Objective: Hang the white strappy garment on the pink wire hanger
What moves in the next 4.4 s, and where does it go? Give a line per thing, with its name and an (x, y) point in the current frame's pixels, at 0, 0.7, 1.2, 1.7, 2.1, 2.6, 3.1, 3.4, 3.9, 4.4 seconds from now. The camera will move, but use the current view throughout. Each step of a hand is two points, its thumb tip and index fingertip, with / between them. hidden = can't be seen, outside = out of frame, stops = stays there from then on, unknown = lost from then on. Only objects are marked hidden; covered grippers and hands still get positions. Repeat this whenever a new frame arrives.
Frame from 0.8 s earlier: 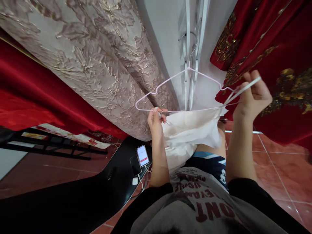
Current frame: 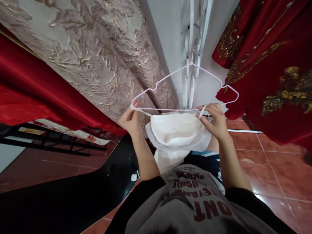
pink wire hanger: (188, 90) (188, 90) (189, 88) (189, 90) (192, 89) (196, 89) (193, 88) stops
white strappy garment: (176, 135) (178, 137) (183, 134) (188, 133) (184, 134) (185, 136) (181, 133) (184, 133) (189, 130) (181, 133)
left hand: (141, 106)/(138, 102) (156, 89)/(159, 91) (156, 103)/(158, 107) (156, 102)/(157, 108) (164, 109)/(164, 108) (151, 115)/(159, 115) (153, 107)/(157, 105) (156, 105)/(159, 109) (153, 102)/(156, 107) (147, 110)/(147, 105)
right hand: (196, 115)/(195, 112) (190, 117)/(193, 112) (204, 112)/(212, 101) (216, 96)/(221, 88) (188, 117)/(185, 107) (192, 113)/(189, 108) (188, 117)/(185, 109) (220, 102)/(223, 93) (262, 87)/(264, 82) (199, 112)/(197, 108)

